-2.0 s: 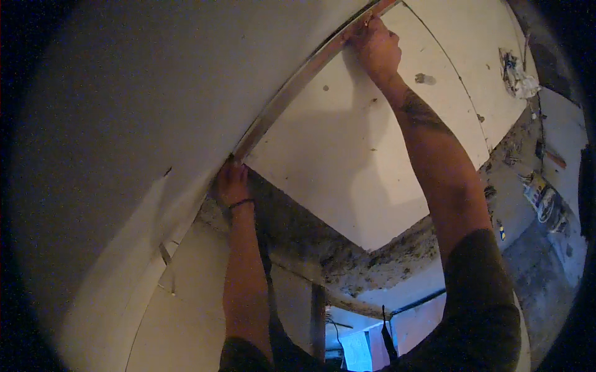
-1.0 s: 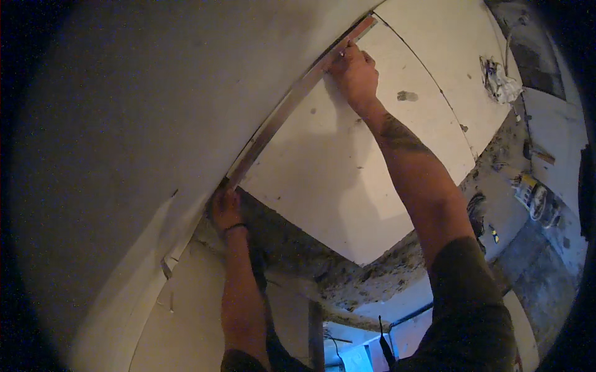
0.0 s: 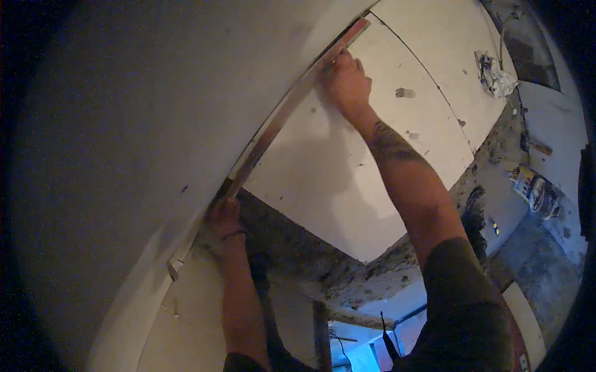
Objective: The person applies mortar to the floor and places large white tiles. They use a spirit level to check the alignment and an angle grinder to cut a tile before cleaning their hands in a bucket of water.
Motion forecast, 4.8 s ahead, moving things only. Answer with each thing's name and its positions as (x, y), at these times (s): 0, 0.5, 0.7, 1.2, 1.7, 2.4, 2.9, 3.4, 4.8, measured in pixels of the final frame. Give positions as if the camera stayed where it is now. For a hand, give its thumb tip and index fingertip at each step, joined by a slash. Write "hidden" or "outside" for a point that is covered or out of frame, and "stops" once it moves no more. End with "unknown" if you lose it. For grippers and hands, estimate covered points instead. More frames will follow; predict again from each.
left hand: (224, 202)/(222, 199) (237, 194)/(231, 189) (237, 193)/(232, 190) (232, 193)/(228, 190) (233, 193)/(227, 188) (227, 194)/(222, 191) (229, 194)/(223, 192) stops
right hand: (327, 75)/(338, 55) (341, 62)/(352, 47) (338, 62)/(348, 44) (335, 61)/(350, 50) (336, 61)/(348, 46) (331, 66)/(342, 53) (332, 70)/(337, 73) (247, 164)/(246, 158) (313, 81)/(314, 77)

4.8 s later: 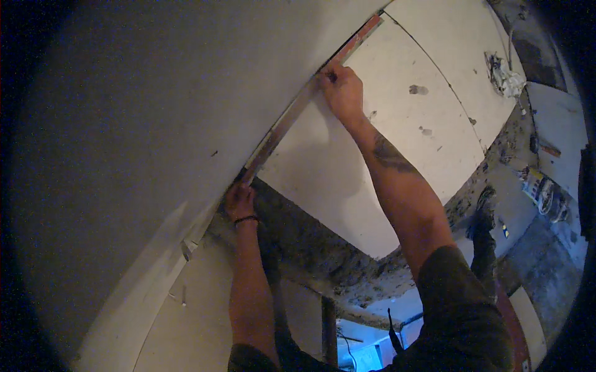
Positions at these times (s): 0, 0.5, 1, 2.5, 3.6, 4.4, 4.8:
long reddish metal ruler: (298, 104) (300, 107) (320, 140) (383, 214) stops
short yellow pencil: (321, 73) (329, 78) (337, 82) hidden hidden hidden hidden
left hand: (244, 186)/(238, 184) (244, 183)/(241, 182) (255, 236)/(255, 236) (296, 277)/(288, 269) (297, 271)/(286, 261) stops
right hand: (326, 76)/(327, 72) (305, 103)/(305, 98) (343, 89)/(346, 85) (255, 153)/(256, 149) (327, 75)/(326, 71) (308, 95)/(307, 90) (296, 122)/(298, 115)

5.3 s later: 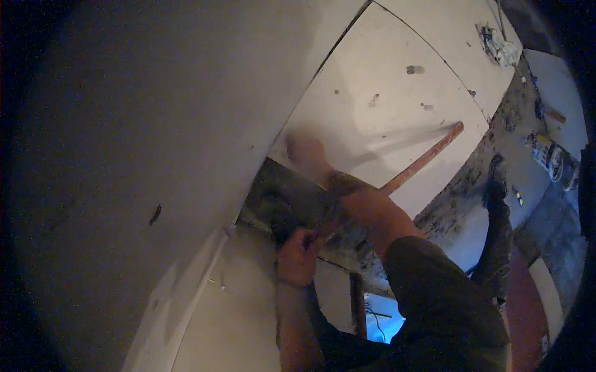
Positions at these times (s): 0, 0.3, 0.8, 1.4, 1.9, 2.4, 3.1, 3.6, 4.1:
long reddish metal ruler: (391, 186) (390, 188) (390, 190) (400, 185) (441, 33) (439, 13) (443, 3) stops
short yellow pencil: hidden hidden hidden (303, 168) (500, 209) (517, 193) hidden hidden hidden
left hand: (320, 242)/(312, 234) (318, 245)/(310, 238) (316, 245)/(311, 238) (317, 255)/(317, 247) (436, 143)/(432, 131) (477, 73)/(476, 72) unknown
right hand: (295, 140)/(294, 137) (292, 143)/(295, 140) (287, 161)/(287, 153) (326, 175)/(323, 167) (503, 202)/(503, 199) (521, 196)/(522, 192) (558, 208)/(558, 200) unknown

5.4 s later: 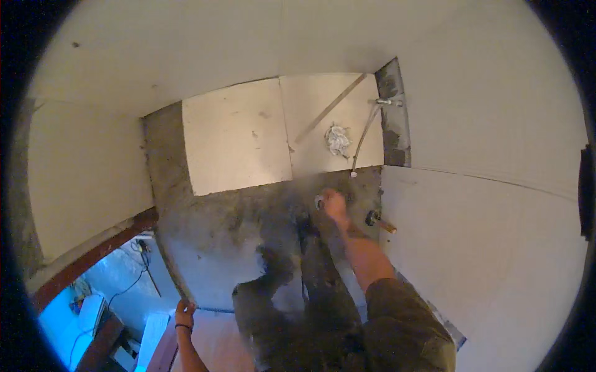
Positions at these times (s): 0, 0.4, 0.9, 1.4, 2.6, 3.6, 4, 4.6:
short yellow pencil: hidden (341, 118) (325, 88) stops
left hand: (193, 304)/(187, 298) (214, 220)/(207, 214) (201, 186)/(193, 179) (190, 194)/(183, 193) (198, 201)/(195, 201) (202, 198)/(200, 199) (189, 203)/(188, 202) (195, 196)/(197, 198)
right hand: (326, 197)/(328, 193) (339, 120)/(342, 118) (294, 157)/(294, 151) (296, 179)/(299, 171) (295, 180)/(298, 171) (295, 179)/(298, 171) stops

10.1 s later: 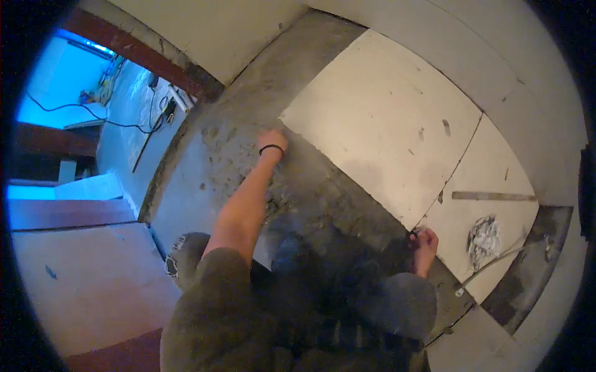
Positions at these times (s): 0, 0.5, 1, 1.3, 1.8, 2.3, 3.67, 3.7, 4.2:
large white tile: (393, 128) (393, 128) (393, 128) (393, 128) (393, 128) (393, 128) (393, 116) stops
left hand: (280, 134)/(277, 127) (246, 138)/(238, 130) (198, 145)/(192, 141) (201, 131)/(201, 122) (207, 93)/(215, 85) (213, 101)/(215, 93) (326, 159)/(328, 163) (325, 158)/(327, 162) (322, 155)/(327, 157)
right hand: (422, 232)/(428, 229) (429, 212)/(432, 211) (419, 219)/(425, 213) (401, 233)/(405, 229) (371, 229)/(379, 220) (403, 229)/(411, 227) (402, 223)/(406, 224) (401, 223)/(405, 224) (398, 220)/(402, 224)

